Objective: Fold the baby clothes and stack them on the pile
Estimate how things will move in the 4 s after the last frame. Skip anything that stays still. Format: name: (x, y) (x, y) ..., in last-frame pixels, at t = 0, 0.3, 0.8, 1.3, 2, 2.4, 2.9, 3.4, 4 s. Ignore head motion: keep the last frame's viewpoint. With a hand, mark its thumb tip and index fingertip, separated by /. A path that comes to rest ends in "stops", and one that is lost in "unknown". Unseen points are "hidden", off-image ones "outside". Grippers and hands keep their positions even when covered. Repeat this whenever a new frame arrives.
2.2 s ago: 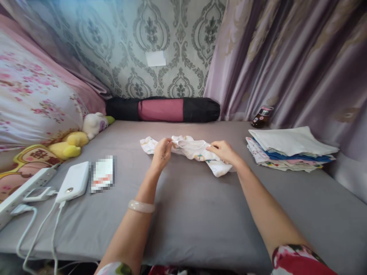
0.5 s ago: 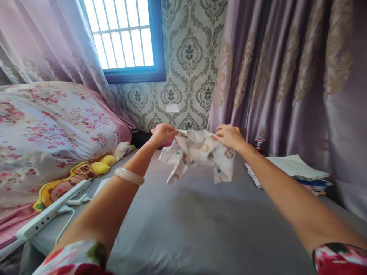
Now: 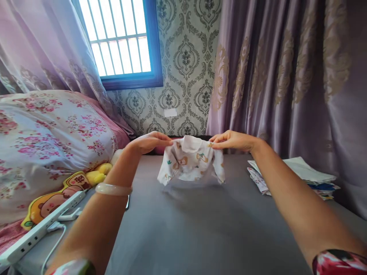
white lion-print baby shirt: (192, 160) (196, 169) (194, 160) (192, 151) (192, 159) (189, 164) (193, 193) (193, 194) (192, 188)
left hand: (174, 141)/(172, 144) (178, 141)/(176, 143) (176, 137)/(175, 138) (174, 133)/(174, 135) (169, 138)/(169, 137) (155, 132)/(156, 130) (172, 160)/(171, 162) (175, 163)/(174, 165) (177, 162)/(177, 163)
right hand: (209, 143)/(212, 146) (206, 145)/(206, 148) (209, 138)/(210, 142) (206, 133)/(208, 137) (212, 138)/(214, 138) (216, 133)/(216, 134) (206, 160)/(206, 161) (204, 163)/(205, 165) (202, 163)/(203, 165)

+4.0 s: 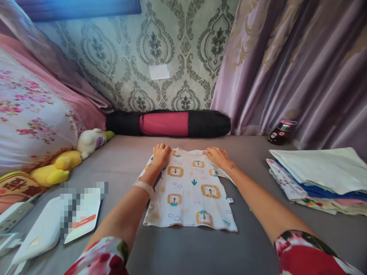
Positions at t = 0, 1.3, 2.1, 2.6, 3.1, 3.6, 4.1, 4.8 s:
left hand: (170, 150)/(170, 151) (179, 152)/(176, 150) (213, 164)/(214, 159) (215, 165)/(215, 159) (211, 165)/(213, 160) (207, 164)/(212, 160) (208, 164)/(211, 161) (236, 233)/(228, 220)
right hand: (205, 152)/(206, 154) (203, 150)/(204, 154) (238, 169)/(240, 169) (253, 170)/(251, 168) (237, 163)/(236, 162) (213, 161)/(214, 157) (242, 165)/(241, 160) (217, 172)/(215, 170)

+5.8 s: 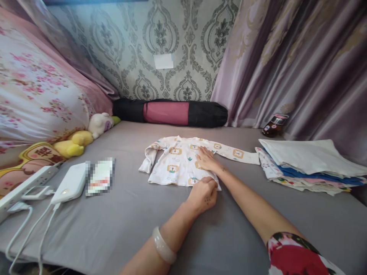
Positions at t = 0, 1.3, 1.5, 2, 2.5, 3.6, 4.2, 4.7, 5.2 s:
left hand: (213, 189)/(218, 190) (149, 164)/(144, 166) (144, 160)/(142, 160) (129, 143)/(133, 143) (129, 142)/(133, 141) (156, 144)/(158, 146) (158, 167)/(153, 170) (154, 169)/(153, 168) (151, 171)/(154, 168)
right hand: (198, 155)/(198, 148) (169, 142)/(166, 140) (168, 141)/(166, 139) (168, 142)/(166, 140) (163, 142)/(164, 139) (168, 144)/(165, 140) (167, 149)/(165, 148) (159, 159)/(161, 150) (155, 176)/(158, 165)

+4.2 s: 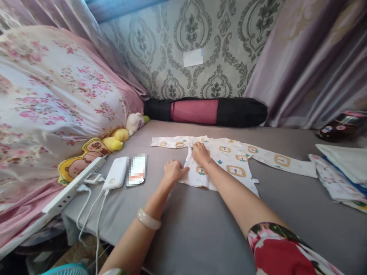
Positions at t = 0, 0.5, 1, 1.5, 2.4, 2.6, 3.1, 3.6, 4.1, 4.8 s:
left hand: (187, 168)/(182, 170) (184, 169)/(182, 169) (181, 172)/(183, 169) (184, 175)/(187, 170) (218, 179)/(223, 178) (229, 180)/(232, 176) (234, 181)/(237, 175) (234, 181)/(237, 175) (234, 182)/(237, 175) (240, 154)/(241, 153)
right hand: (195, 150)/(192, 148) (188, 159)/(189, 151) (185, 178)/(187, 166) (217, 174)/(214, 164) (239, 187)/(235, 191) (267, 166)/(260, 169) (299, 180)/(301, 180) (287, 167)/(289, 161) (276, 147)/(280, 144) (285, 142)/(296, 136)

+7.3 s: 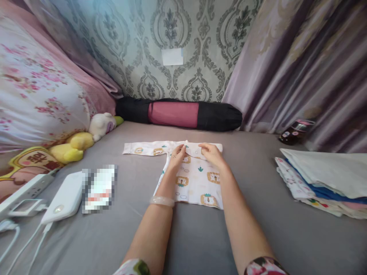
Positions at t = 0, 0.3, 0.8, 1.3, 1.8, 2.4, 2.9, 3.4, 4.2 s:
left hand: (186, 145)/(185, 145) (182, 148)/(183, 147) (179, 152)/(182, 149) (179, 152)/(181, 150) (179, 153)/(183, 149) (180, 153)/(182, 152) (182, 153)/(185, 155) (178, 152)/(180, 147) (173, 149)/(175, 146)
right hand: (204, 150)/(198, 145) (212, 147)/(209, 141) (194, 151)/(201, 145) (207, 151)/(216, 147) (208, 150)/(215, 144) (203, 148)/(209, 143) unknown

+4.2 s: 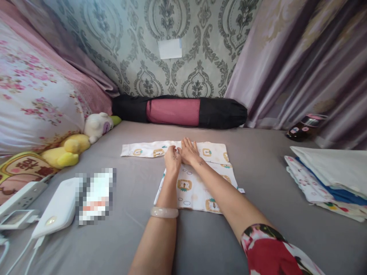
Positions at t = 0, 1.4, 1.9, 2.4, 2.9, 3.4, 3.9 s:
left hand: (174, 151)/(176, 147) (166, 149)/(167, 147) (151, 153)/(147, 151) unknown
right hand: (179, 148)/(183, 140) (198, 147)/(201, 141) (212, 149)/(218, 143) (176, 150)/(172, 146) (161, 155)/(156, 155) (165, 148)/(159, 148) (167, 150)/(169, 147)

